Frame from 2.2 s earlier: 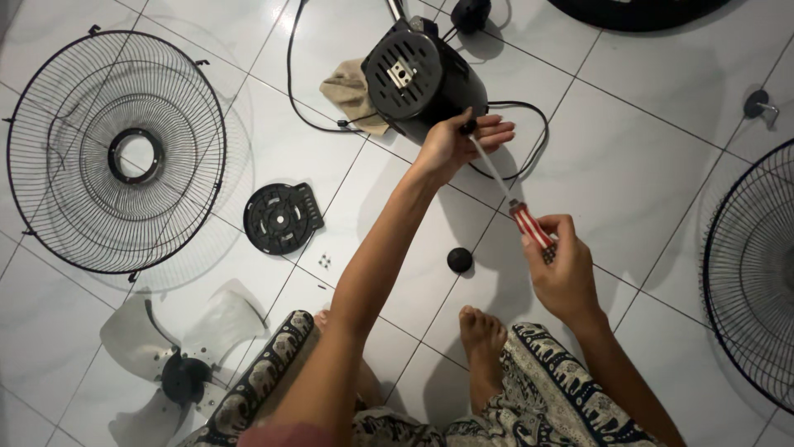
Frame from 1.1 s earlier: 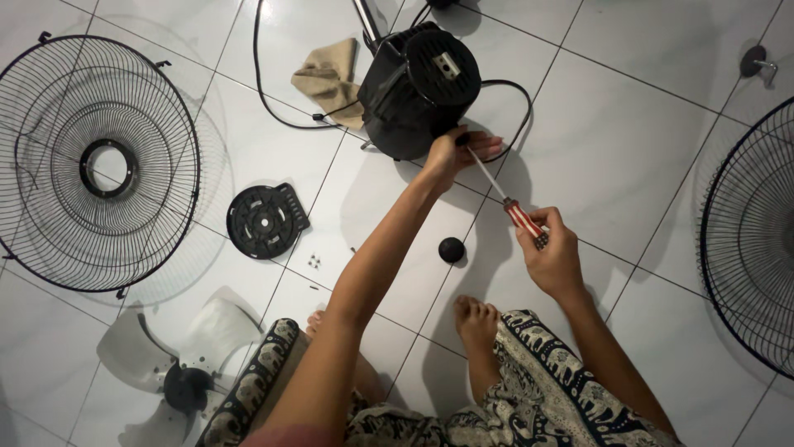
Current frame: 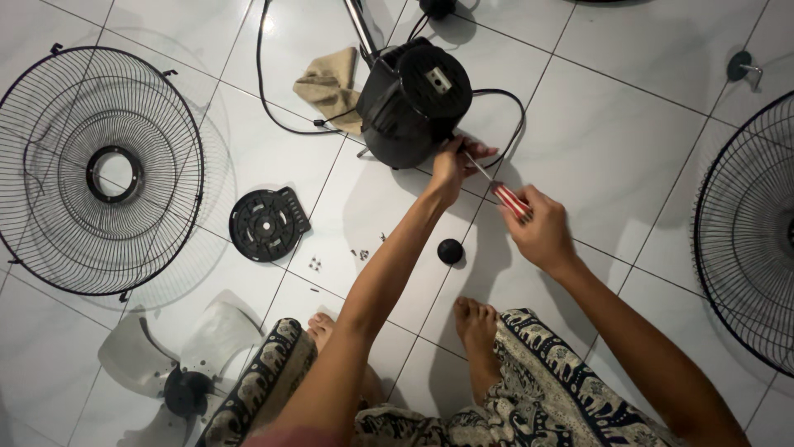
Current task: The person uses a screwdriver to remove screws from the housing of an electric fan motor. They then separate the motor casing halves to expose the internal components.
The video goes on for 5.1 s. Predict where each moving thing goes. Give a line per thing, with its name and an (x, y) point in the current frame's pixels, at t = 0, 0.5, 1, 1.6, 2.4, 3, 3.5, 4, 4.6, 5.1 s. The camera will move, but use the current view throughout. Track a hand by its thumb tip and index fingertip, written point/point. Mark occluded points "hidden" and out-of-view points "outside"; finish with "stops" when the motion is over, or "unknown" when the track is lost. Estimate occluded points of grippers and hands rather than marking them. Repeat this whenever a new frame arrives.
red and white handled screwdriver: (501, 191) (491, 194) (492, 186) (493, 188) (492, 182) (478, 197) stops
black fan motor with pole and cord: (413, 103) (414, 106) (408, 107) (405, 108) (408, 107) (400, 114) (404, 113) stops
left hand: (459, 136)/(471, 146) (456, 137)/(465, 133) (456, 139)/(461, 143) (453, 138)/(454, 147) (450, 140)/(458, 143) (444, 147)/(447, 152) (445, 149)/(452, 156) (443, 144)/(452, 149) stops
right hand: (505, 207)/(514, 197) (512, 192)/(482, 213) (492, 198)/(508, 211) (497, 183)/(502, 216) (502, 206)/(508, 184) (484, 203)/(489, 209) (483, 207)/(491, 207) (472, 214)/(488, 206) (467, 223)/(487, 211) (470, 225)/(498, 207)

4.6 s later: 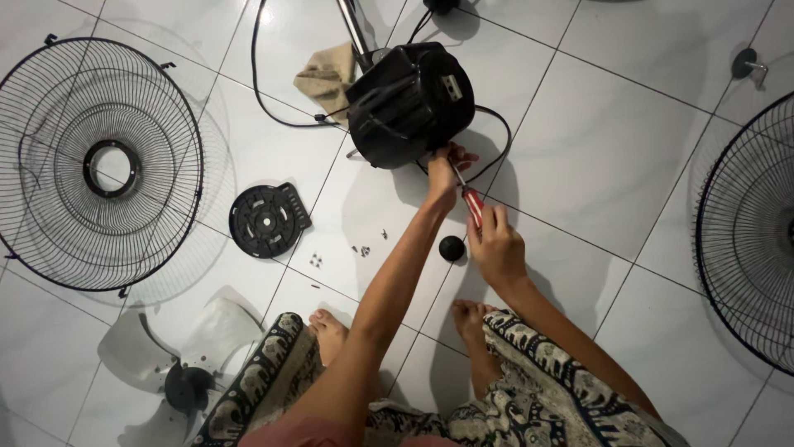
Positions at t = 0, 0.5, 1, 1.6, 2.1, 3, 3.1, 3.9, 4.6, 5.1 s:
red and white handled screwdriver: (471, 199) (474, 194) (476, 197) (479, 202) (482, 201) (483, 204) (491, 222) (546, 216) (552, 205) (552, 205)
black fan motor with pole and cord: (409, 106) (407, 107) (418, 101) (430, 97) (433, 99) (434, 99) (435, 100) (444, 105) (438, 102) (447, 102)
left hand: (448, 144)/(457, 151) (446, 145)/(454, 148) (450, 147)/(462, 154) (460, 144)/(465, 154) (460, 147)/(470, 155) (460, 146)/(471, 154) (460, 145)/(471, 153) (456, 174)/(461, 171) (419, 161)/(413, 153) (451, 147)/(413, 106)
right hand: (468, 223)/(488, 211) (471, 225)/(499, 208) (487, 211)/(493, 217) (481, 215)/(481, 222) (495, 207)/(472, 215) (473, 222)/(483, 218) (485, 238)/(493, 236) (536, 229)/(557, 224) (459, 153)/(495, 103) (465, 145)/(464, 149)

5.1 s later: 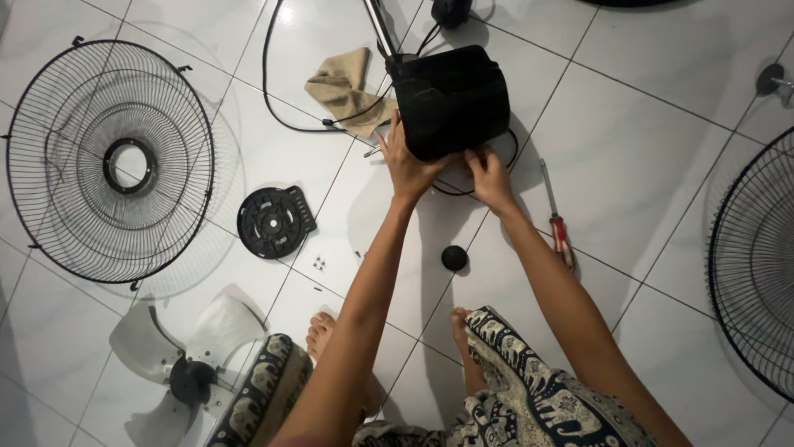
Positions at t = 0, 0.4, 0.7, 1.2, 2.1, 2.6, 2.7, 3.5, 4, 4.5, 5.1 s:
black fan motor with pole and cord: (450, 102) (442, 96) (445, 96) (454, 102) (476, 125) (494, 145) (493, 145) (467, 155) (455, 129) (455, 121) (464, 141)
left hand: (451, 153)/(412, 111) (455, 145)/(423, 117) (455, 146)/(428, 119) (457, 151)/(433, 122) (435, 172)/(425, 121) (457, 187)/(460, 148) (456, 189)/(459, 149) (474, 201)/(443, 159) (442, 174)/(439, 144) (452, 182)/(436, 140) (463, 204)/(439, 149)
right hand: (467, 149)/(468, 152) (478, 156)/(467, 167) (477, 161)/(472, 173) (475, 167)/(474, 175) (499, 184)/(493, 191) (545, 191)/(518, 194) (548, 181)/(511, 184) (486, 185)/(486, 170) (437, 139)/(439, 124) (453, 143)/(457, 124) (465, 175)/(466, 158)

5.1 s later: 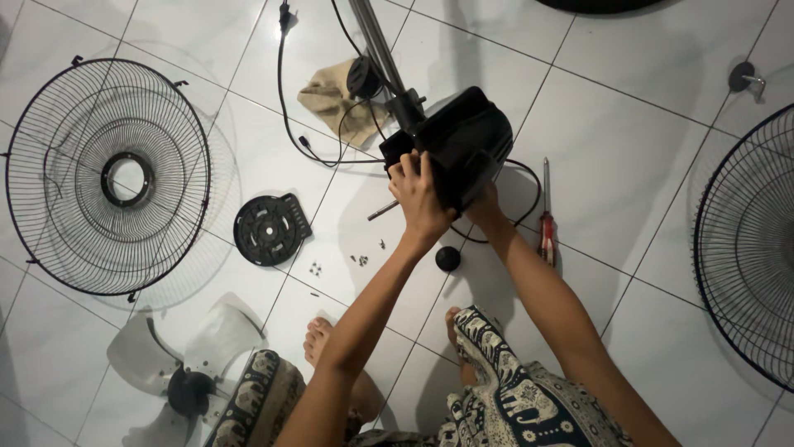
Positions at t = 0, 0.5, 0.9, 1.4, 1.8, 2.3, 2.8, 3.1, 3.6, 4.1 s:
black fan motor with pole and cord: (454, 149) (466, 145) (471, 144) (486, 153) (473, 150) (439, 126) (237, 118) (210, 138) (215, 128) (194, 141)
left hand: (451, 206)/(425, 153) (463, 192)/(453, 165) (458, 186)/(457, 153) (475, 206)/(451, 150) (453, 194)/(434, 156) (417, 170)/(389, 122) (240, 161)/(255, 143) (235, 173)/(260, 157) (243, 162)/(261, 133) (239, 186)/(254, 147)
right hand: (456, 182)/(457, 165) (458, 170)/(465, 147) (452, 165)/(458, 145) (488, 199)/(494, 184) (516, 172)/(500, 179) (510, 150)/(479, 163) (303, 163)/(311, 127) (237, 158)/(242, 115) (237, 148)/(238, 95) (228, 169)/(230, 111)

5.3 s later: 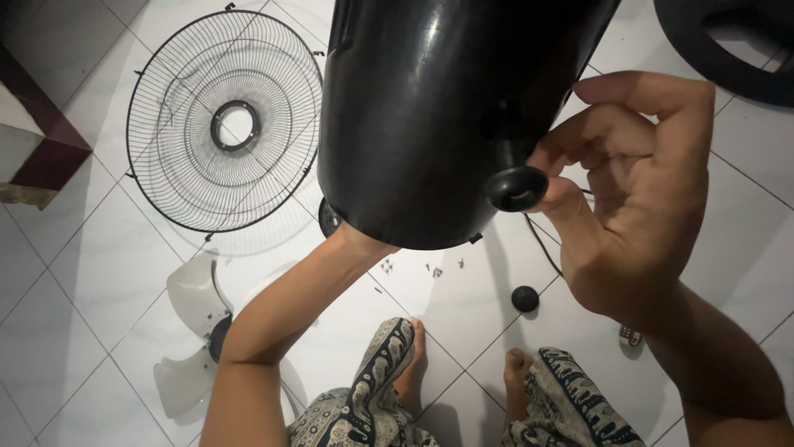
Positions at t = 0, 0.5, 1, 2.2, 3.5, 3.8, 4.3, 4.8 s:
black fan motor with pole and cord: (447, 109) (452, 108) (455, 106) (465, 108) (455, 113) (450, 113) (455, 111) (490, 116)
left hand: (424, 175)/(447, 147) (428, 169)/(450, 146) (432, 166)/(454, 145) (436, 167)/(458, 152) (443, 165)/(466, 158) (444, 166)/(467, 162) (451, 170)/(475, 167) (459, 138)/(474, 135)
right hand: (531, 164)/(597, 107) (541, 162)/(605, 102) (546, 156)/(605, 104) (554, 164)/(603, 115) (541, 171)/(599, 113) (538, 173)/(599, 111) (540, 169)/(605, 109) (558, 166)/(609, 94)

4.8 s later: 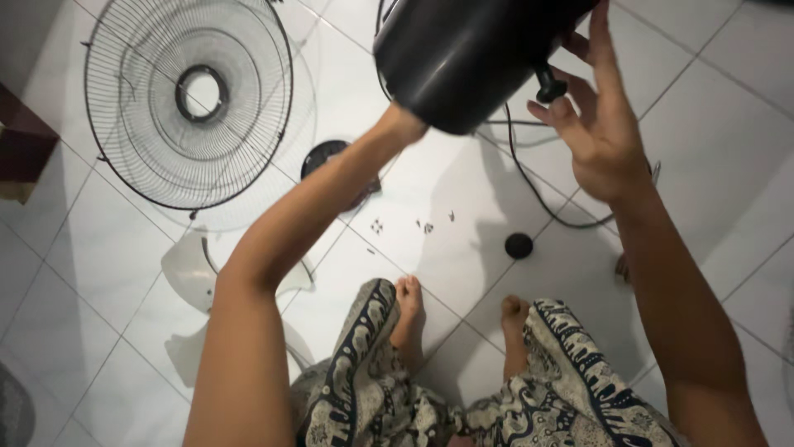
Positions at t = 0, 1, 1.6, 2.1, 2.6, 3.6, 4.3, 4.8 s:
black fan motor with pole and cord: (471, 52) (503, 93) (502, 92) (487, 90) stops
left hand: (442, 83)/(458, 78) (475, 113)/(468, 82) (420, 154)/(419, 127) (460, 160)/(449, 145) (469, 154)/(456, 150) (504, 142)/(489, 112) (491, 145)/(463, 119) (497, 152)/(460, 134)
right hand: (548, 102)/(603, 6) (506, 152)/(523, 114) (548, 165)/(545, 161) (512, 159)/(518, 147) (506, 150)/(502, 156) (507, 157)/(506, 160) (514, 162)/(540, 131) (520, 151)/(552, 92)

